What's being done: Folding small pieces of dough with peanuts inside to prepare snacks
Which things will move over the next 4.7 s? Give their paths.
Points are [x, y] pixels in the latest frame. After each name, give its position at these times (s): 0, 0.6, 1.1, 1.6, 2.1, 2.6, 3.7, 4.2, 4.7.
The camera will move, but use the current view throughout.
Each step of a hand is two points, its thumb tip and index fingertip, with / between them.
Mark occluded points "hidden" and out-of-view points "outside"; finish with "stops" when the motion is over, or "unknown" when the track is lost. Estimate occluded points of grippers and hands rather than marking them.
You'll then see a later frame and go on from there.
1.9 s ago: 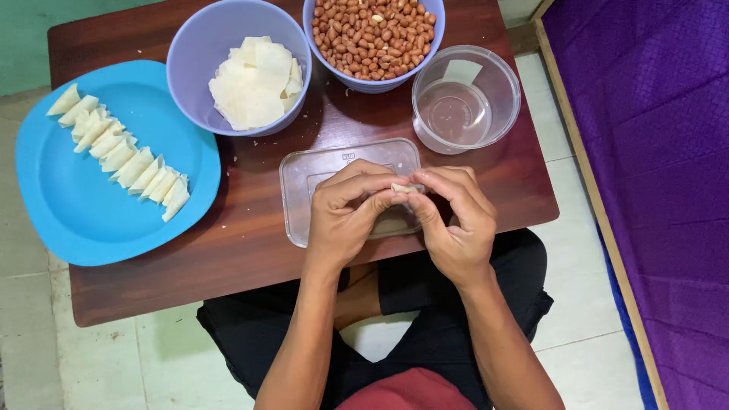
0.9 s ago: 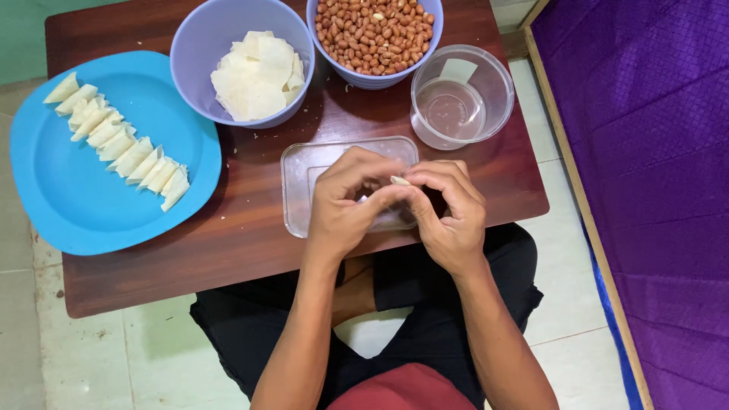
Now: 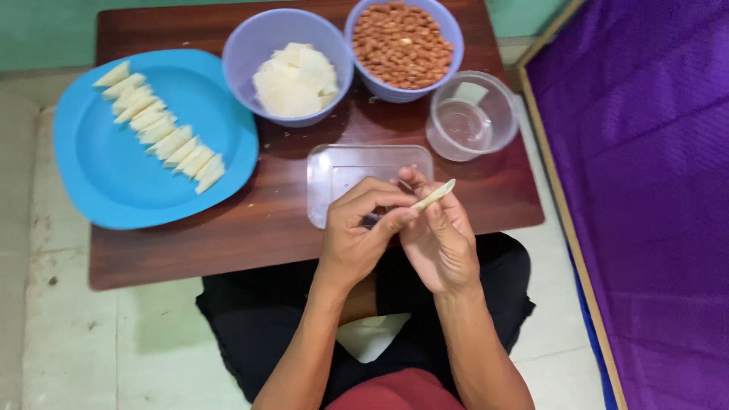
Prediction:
small rolled dough snack: [433, 196] [184, 150] [122, 108] [133, 111] [137, 109] stops
thin square dough wrapper: hidden hidden hidden hidden hidden hidden [291, 54] [338, 104] [354, 85]
left hand: [419, 209]/[419, 197] [114, 182]/[121, 176] [103, 115]/[102, 103] [121, 119]/[122, 112] [146, 97]/[149, 81] [284, 81]/[285, 76] [274, 28]/[282, 43] [265, 84]/[265, 68] [298, 65]/[298, 53]
right hand: [430, 203]/[419, 195] [185, 147]/[181, 146] [130, 96]/[135, 101] [124, 95]/[130, 102] [283, 63]/[264, 50] [319, 115]/[319, 121] [331, 103]/[324, 95] [358, 97]/[356, 88] [366, 94]/[371, 71]

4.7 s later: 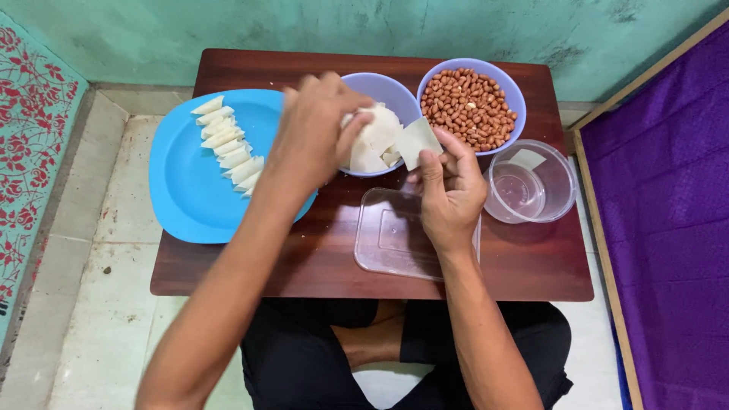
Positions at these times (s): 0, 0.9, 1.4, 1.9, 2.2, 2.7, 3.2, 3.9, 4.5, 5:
thin square dough wrapper: [418, 143] [424, 214] [423, 222] [423, 217] [423, 225] [426, 221] [423, 224] [426, 218] stops
left hand: [369, 119]/[370, 108] [429, 218]/[426, 219] [420, 214]/[423, 222] [415, 207]/[413, 217] [423, 210]/[420, 223] [414, 205]/[413, 230] [412, 207]/[411, 222] [420, 210]/[405, 241] [426, 219]/[408, 236] [427, 225]/[431, 216]
right hand: [429, 153]/[436, 133] [435, 211]/[434, 213] [437, 214]/[433, 211] [429, 214]/[429, 213] [436, 212]/[427, 211] [442, 210]/[431, 214] [438, 211]/[434, 211] [436, 214]/[430, 227] [440, 214]/[434, 241] [448, 218]/[431, 211]

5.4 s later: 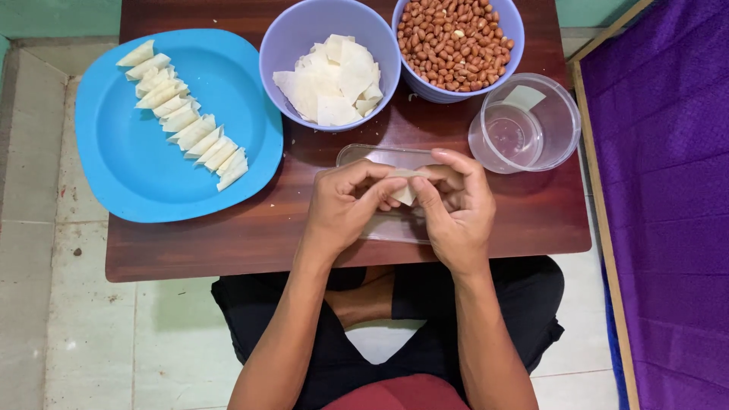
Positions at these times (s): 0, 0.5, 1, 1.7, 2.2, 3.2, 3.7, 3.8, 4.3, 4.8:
thin square dough wrapper: [404, 187] [395, 174] [404, 169] [397, 190] [408, 182] [425, 174] [413, 213] [406, 202] [407, 209] [400, 192]
left hand: [403, 183]/[403, 176] [399, 177]/[397, 173] [392, 169]/[401, 177] [407, 179]/[402, 168] [396, 174]/[399, 191] [407, 176]/[393, 208] [375, 181]/[402, 177] [410, 203]/[410, 177] [407, 199]/[407, 194] [392, 188]/[393, 188]
right hand: [423, 180]/[438, 153] [406, 181]/[403, 176] [425, 173]/[433, 151] [411, 175]/[411, 168] [445, 166]/[431, 147] [452, 163]/[431, 166] [450, 204]/[420, 208] [417, 205]/[415, 193] [416, 200]/[428, 168] [422, 190]/[439, 161]

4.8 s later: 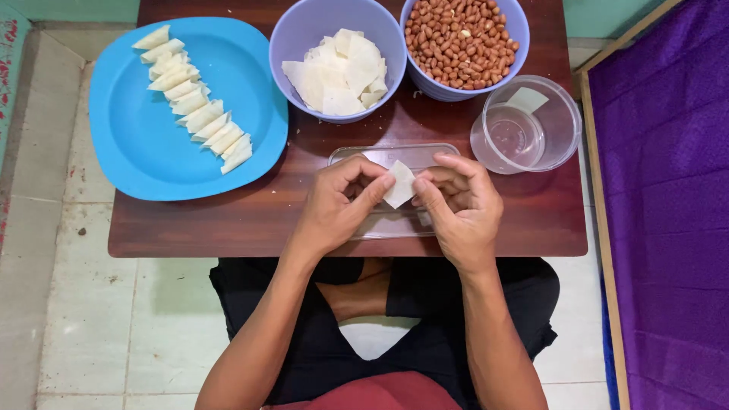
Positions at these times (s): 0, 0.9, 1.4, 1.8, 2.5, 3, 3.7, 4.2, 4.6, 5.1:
left hand: [391, 180]/[392, 180] [392, 172]/[388, 194] [385, 169]/[382, 203] [405, 190]/[394, 199] [398, 181]/[385, 211] [401, 188]/[388, 202] [395, 185]/[378, 209] [399, 186]/[379, 210] [400, 189]/[391, 189] [391, 183]/[401, 186]
right hand: [420, 184]/[439, 156] [422, 183]/[436, 155] [404, 194]/[415, 158] [426, 180]/[433, 155] [424, 179]/[426, 158] [414, 188]/[425, 156] [406, 190]/[411, 163] [413, 188]/[420, 158] [427, 177]/[442, 150] [415, 191]/[422, 161]

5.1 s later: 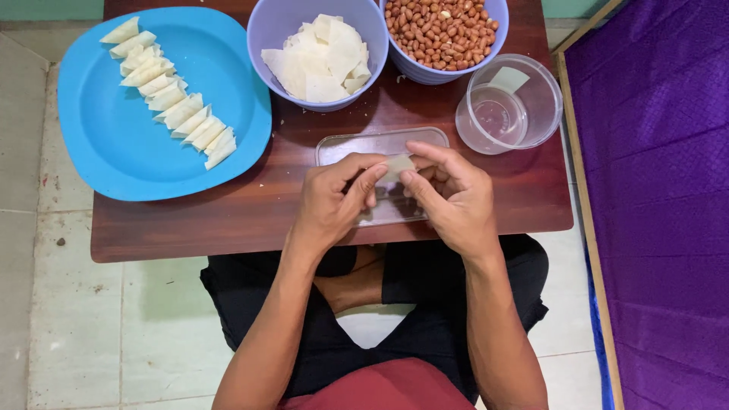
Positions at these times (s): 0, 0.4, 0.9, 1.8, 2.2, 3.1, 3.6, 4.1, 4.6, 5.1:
thin square dough wrapper: [395, 170] [393, 185] [394, 164] [400, 172] [393, 175] [371, 193] [391, 172] [387, 173] [399, 170] [398, 167]
left hand: [381, 167]/[391, 170] [392, 188]/[391, 158] [386, 208]/[387, 176] [401, 232]/[401, 173] [388, 241]/[387, 181] [389, 201]/[391, 166] [377, 167]/[382, 139] [379, 175]/[377, 173] [387, 166]/[390, 164] [399, 40]/[414, 38]
right hand: [405, 175]/[411, 144] [414, 182]/[420, 150] [394, 200]/[385, 181] [404, 214]/[401, 180] [403, 205]/[401, 176] [395, 184]/[396, 189] [409, 170]/[412, 174] [399, 176]/[395, 169] [415, 175]/[410, 163] [435, 48]/[431, 45]

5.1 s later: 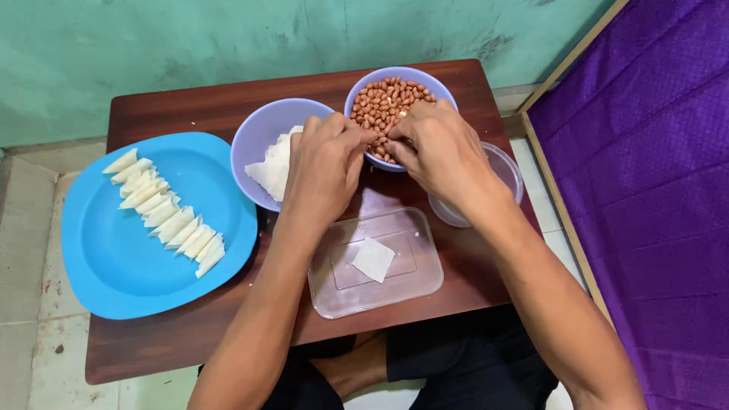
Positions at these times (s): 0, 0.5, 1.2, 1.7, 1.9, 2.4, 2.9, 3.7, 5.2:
left hand: [362, 147]/[375, 144] [377, 245]/[371, 237] [375, 282]/[373, 281] [378, 285]/[376, 277] [380, 282]/[376, 277] [379, 280]/[375, 277] [375, 278]/[372, 274] [373, 272]/[371, 270] [367, 265]/[363, 263]
right hand: [397, 147]/[393, 143] [387, 248]/[395, 245] [389, 280]/[383, 278] [384, 277]/[382, 276] [385, 276]/[385, 275] [387, 284]/[384, 282] [382, 273]/[382, 271] [378, 271]/[377, 271] [373, 263]/[375, 262]

